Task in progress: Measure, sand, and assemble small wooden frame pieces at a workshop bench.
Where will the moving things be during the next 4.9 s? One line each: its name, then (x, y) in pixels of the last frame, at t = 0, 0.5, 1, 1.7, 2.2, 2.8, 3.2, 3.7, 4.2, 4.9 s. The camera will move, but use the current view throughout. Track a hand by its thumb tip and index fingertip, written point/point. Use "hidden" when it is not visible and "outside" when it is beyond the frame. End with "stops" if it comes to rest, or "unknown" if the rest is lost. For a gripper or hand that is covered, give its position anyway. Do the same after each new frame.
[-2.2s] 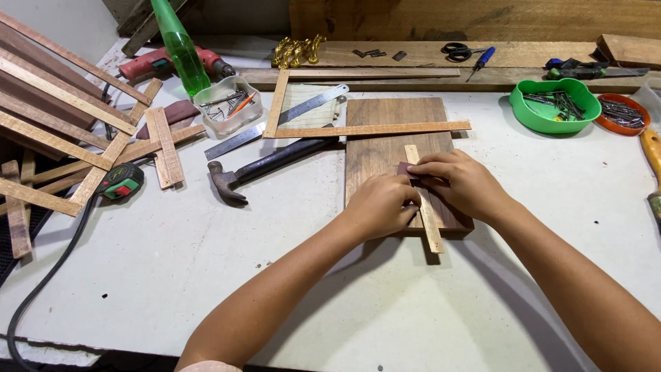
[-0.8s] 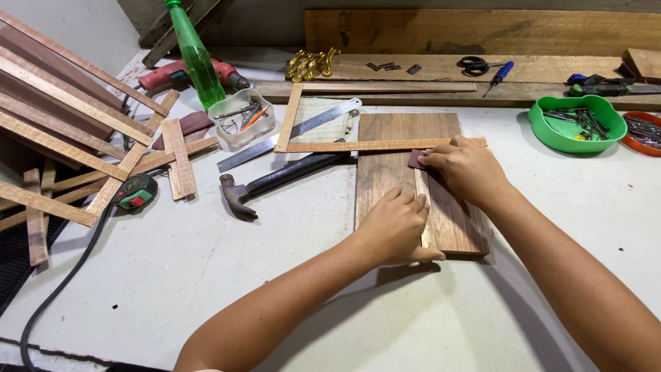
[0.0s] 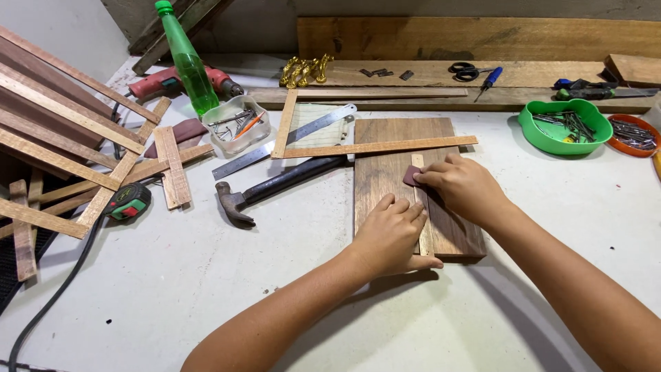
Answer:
short wooden strip: (423, 207) (424, 207) (419, 207) (412, 211) (415, 207) (414, 209) (419, 217) (412, 213) (401, 209) (416, 215)
folded maroon sandpaper: (414, 177) (416, 161) (431, 160) (410, 202) (412, 159) (410, 158) (412, 200) (416, 158) (448, 162) (415, 193)
left hand: (441, 268)/(417, 211) (438, 255)/(417, 217) (409, 201)/(420, 188) (409, 227)/(390, 214) (414, 233)/(399, 200) (413, 232)/(391, 208) (419, 241)/(397, 210) (435, 210)/(399, 188) (416, 184)/(403, 169) (415, 230)/(416, 219)
right hand: (433, 183)/(420, 173) (433, 167)/(422, 161) (447, 177)/(437, 161) (434, 212)/(413, 203) (431, 166)/(418, 158) (427, 163)/(415, 156) (442, 214)/(418, 198) (435, 169)/(422, 159) (461, 177)/(455, 160) (438, 205)/(421, 193)

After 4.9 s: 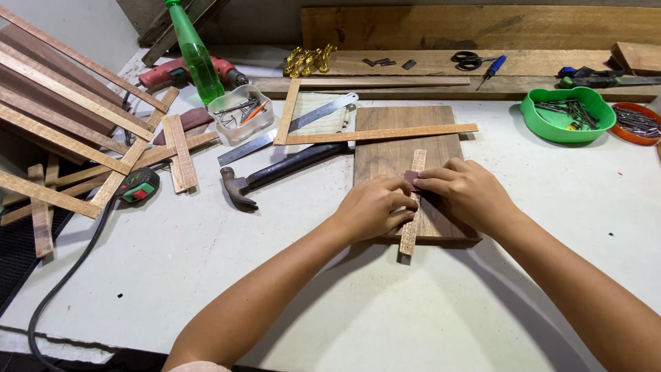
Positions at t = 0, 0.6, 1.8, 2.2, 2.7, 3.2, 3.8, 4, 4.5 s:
short wooden strip: (413, 203) (412, 206) (413, 192) (413, 189) (412, 198) (408, 190) (415, 207) (415, 204) (413, 201)
folded maroon sandpaper: (413, 181) (409, 171) (409, 178) (407, 150) (437, 152) (431, 167) (415, 166) (416, 188) (410, 164)
left hand: (412, 216)/(413, 206) (407, 270)/(408, 208) (417, 243)/(409, 214) (418, 242)/(410, 215) (405, 174)/(421, 173) (411, 207)/(389, 206) (411, 215)/(395, 226) (408, 222)/(411, 215) (414, 257)/(409, 220)
right hand: (435, 193)/(419, 181) (433, 181)/(417, 169) (428, 187)/(416, 177) (428, 157)/(415, 153) (451, 168)/(443, 153) (450, 178)/(438, 164) (432, 180)/(419, 163) (437, 197)/(425, 183) (430, 172)/(418, 164)

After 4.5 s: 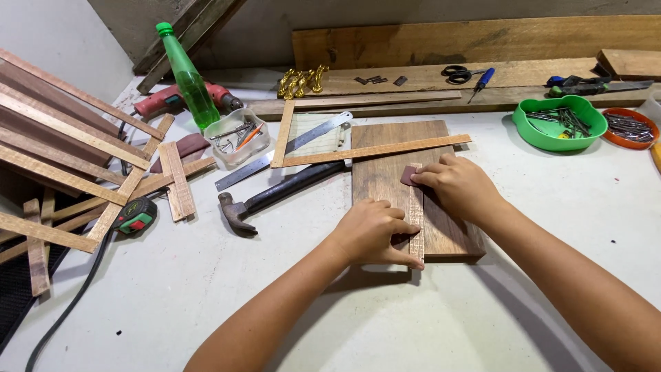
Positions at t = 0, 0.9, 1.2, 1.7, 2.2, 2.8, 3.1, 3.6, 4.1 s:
folded maroon sandpaper: (410, 176) (410, 209) (408, 167) (408, 204) (409, 185) (409, 158) (410, 191) (411, 221) (464, 170)
left hand: (421, 274)/(413, 234) (414, 275)/(412, 227) (418, 276)/(413, 229) (417, 275)/(411, 229) (418, 276)/(413, 232) (418, 271)/(412, 229) (421, 276)/(415, 231) (418, 245)/(396, 219) (450, 172)/(449, 167)
right hand: (432, 183)/(419, 175) (440, 221)/(419, 209) (427, 177)/(415, 169) (433, 223)/(415, 205) (429, 198)/(416, 187) (424, 162)/(415, 157) (434, 202)/(421, 190) (443, 243)/(420, 216) (469, 181)/(463, 164)

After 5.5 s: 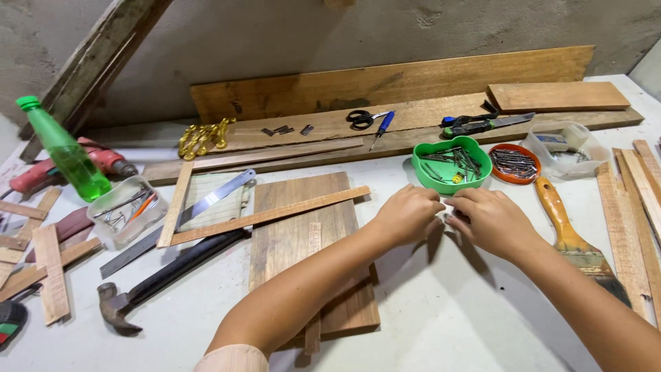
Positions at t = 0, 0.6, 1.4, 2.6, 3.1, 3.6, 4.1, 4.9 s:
short wooden strip: (314, 284) (314, 284) (314, 284) (314, 284) (314, 284) (314, 284) (314, 284) (331, 271)
folded maroon sandpaper: (446, 209) (494, 204) stops
U-shaped wooden frame: (253, 219) (242, 219) (240, 224) (262, 235) (268, 236) (254, 254) (250, 289) (235, 297)
left hand: (439, 223)/(443, 212) (297, 219)/(295, 202) (286, 221)/(289, 209) (285, 169)/(289, 156) (279, 156)/(285, 150) (268, 171)/(278, 162) (269, 201)/(274, 195) (333, 295)/(318, 269)
right hand: (450, 225)/(451, 208) (326, 214)/(321, 200) (330, 213)/(323, 201) (337, 160)/(332, 149) (338, 149)/(332, 139) (335, 159)/(329, 150) (336, 194)/(331, 185) (346, 238)/(330, 233)

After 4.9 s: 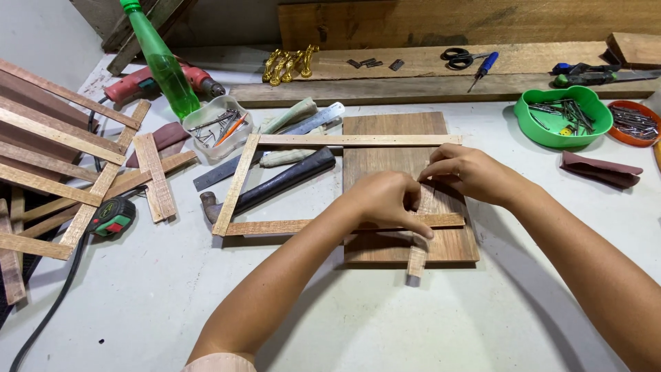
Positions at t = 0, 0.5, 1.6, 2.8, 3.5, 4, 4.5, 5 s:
short wooden strip: (423, 212) (456, 209) (453, 189) (422, 188) (401, 186) stops
U-shaped wooden frame: (325, 224) (326, 227) (343, 228) (332, 225) stops
steel ruler: (273, 146) (273, 146) (273, 146) (273, 146) (273, 146) (249, 151) (260, 137) (324, 105)
left hand: (428, 234)/(409, 209) (419, 241)/(412, 217) (413, 143)/(411, 134) (398, 198)/(406, 183) (307, 168)/(312, 151) (284, 124)/(292, 116) (284, 122)/(291, 115) (292, 125)/(293, 116)
right hand: (439, 183)/(422, 176) (453, 182)/(453, 165) (456, 150)/(459, 137) (446, 198)/(440, 177) (341, 154)/(330, 143) (306, 126)/(297, 117) (309, 121)/(302, 106) (369, 96)/(367, 83)

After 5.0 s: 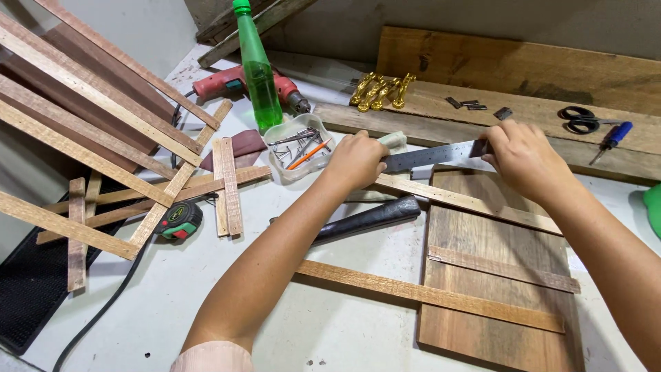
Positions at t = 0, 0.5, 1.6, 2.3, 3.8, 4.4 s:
short wooden strip: (502, 270) (502, 270) (498, 283) (491, 259) (488, 278) (492, 277)
steel ruler: (429, 156) (526, 178) (585, 309) (568, 302) (567, 289) (574, 290)
left hand: (382, 167)/(386, 157) (450, 169)/(450, 160) (437, 284)/(445, 245) (437, 277)/(440, 259) (436, 269)/(436, 255) (435, 267)/(437, 259)
right hand: (484, 156)/(485, 142) (494, 196)/(489, 160) (538, 311)/(525, 279) (530, 308)/(520, 277) (575, 303)/(570, 283) (597, 316)/(577, 283)

